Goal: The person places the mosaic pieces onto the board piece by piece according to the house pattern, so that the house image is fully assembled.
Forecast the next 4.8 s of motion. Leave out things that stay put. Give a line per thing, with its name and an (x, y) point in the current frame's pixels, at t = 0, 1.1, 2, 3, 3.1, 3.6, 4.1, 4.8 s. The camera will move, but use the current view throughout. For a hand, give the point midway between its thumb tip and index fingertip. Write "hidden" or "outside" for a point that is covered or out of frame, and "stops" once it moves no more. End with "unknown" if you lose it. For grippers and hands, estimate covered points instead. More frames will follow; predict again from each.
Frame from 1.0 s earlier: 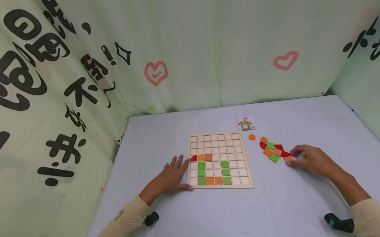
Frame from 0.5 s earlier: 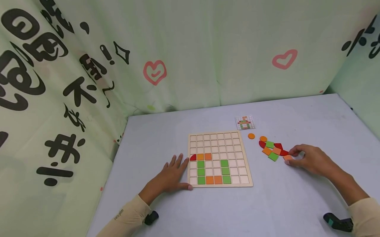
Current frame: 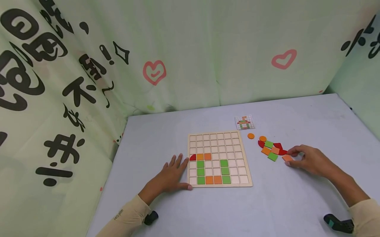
orange square tile: (287, 158) (286, 157) (269, 155) (247, 155) (244, 155) (232, 155) (224, 156) (217, 155)
right hand: (289, 158) (287, 156) (272, 156) (251, 156) (249, 155) (237, 155) (229, 155) (221, 156)

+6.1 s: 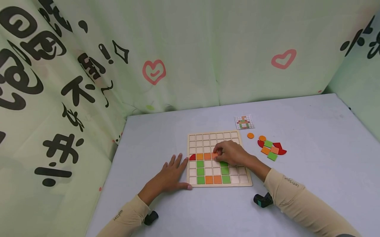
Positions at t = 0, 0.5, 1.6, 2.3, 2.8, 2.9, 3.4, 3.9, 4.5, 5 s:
orange square tile: (275, 150) (275, 150) hidden (275, 150) (274, 150) (274, 150) (274, 150) (274, 150) (270, 149) (259, 151)
right hand: (219, 156) (219, 155) (265, 149) (276, 150) (276, 150) (275, 150) (274, 150) (275, 149) (272, 149) (263, 151)

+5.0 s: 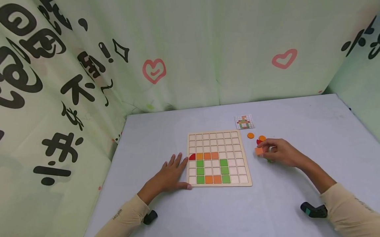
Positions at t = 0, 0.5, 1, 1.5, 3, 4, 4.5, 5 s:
orange square tile: (259, 151) (248, 149) (234, 151) (225, 155) stops
right hand: (263, 151) (253, 150) (239, 151) (229, 154) (227, 154) (228, 155) (242, 151) (261, 143)

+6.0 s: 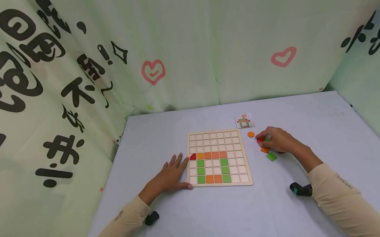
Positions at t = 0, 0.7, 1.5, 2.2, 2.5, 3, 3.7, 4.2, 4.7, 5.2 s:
red quarter-circle tile: (260, 141) (260, 140) (259, 141) (250, 145) (247, 147) (243, 150) (232, 151) (232, 154) stops
right hand: (262, 141) (260, 141) (259, 143) (254, 145) (251, 147) (246, 151) (236, 152) stops

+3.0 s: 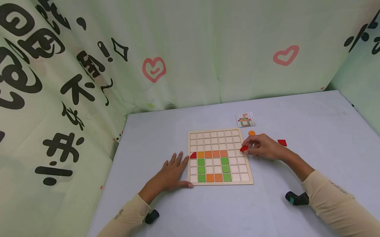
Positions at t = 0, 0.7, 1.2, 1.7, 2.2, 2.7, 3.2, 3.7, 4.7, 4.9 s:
red quarter-circle tile: (244, 149) (233, 150) (232, 153) stops
right hand: (247, 150) (237, 151) (236, 154) (236, 154) (235, 153) (234, 153) (240, 152) (273, 140) (284, 143) (285, 143)

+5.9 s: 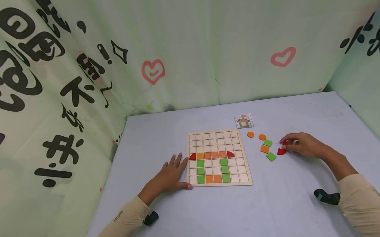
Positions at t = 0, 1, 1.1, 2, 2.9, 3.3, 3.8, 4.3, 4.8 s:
red quarter-circle tile: (286, 144) (268, 141) (260, 141) (225, 143) (203, 147) (199, 149) stops
right hand: (284, 146) (270, 143) (263, 142) (229, 144) (207, 147) (204, 148) (205, 148) (209, 147) (240, 147)

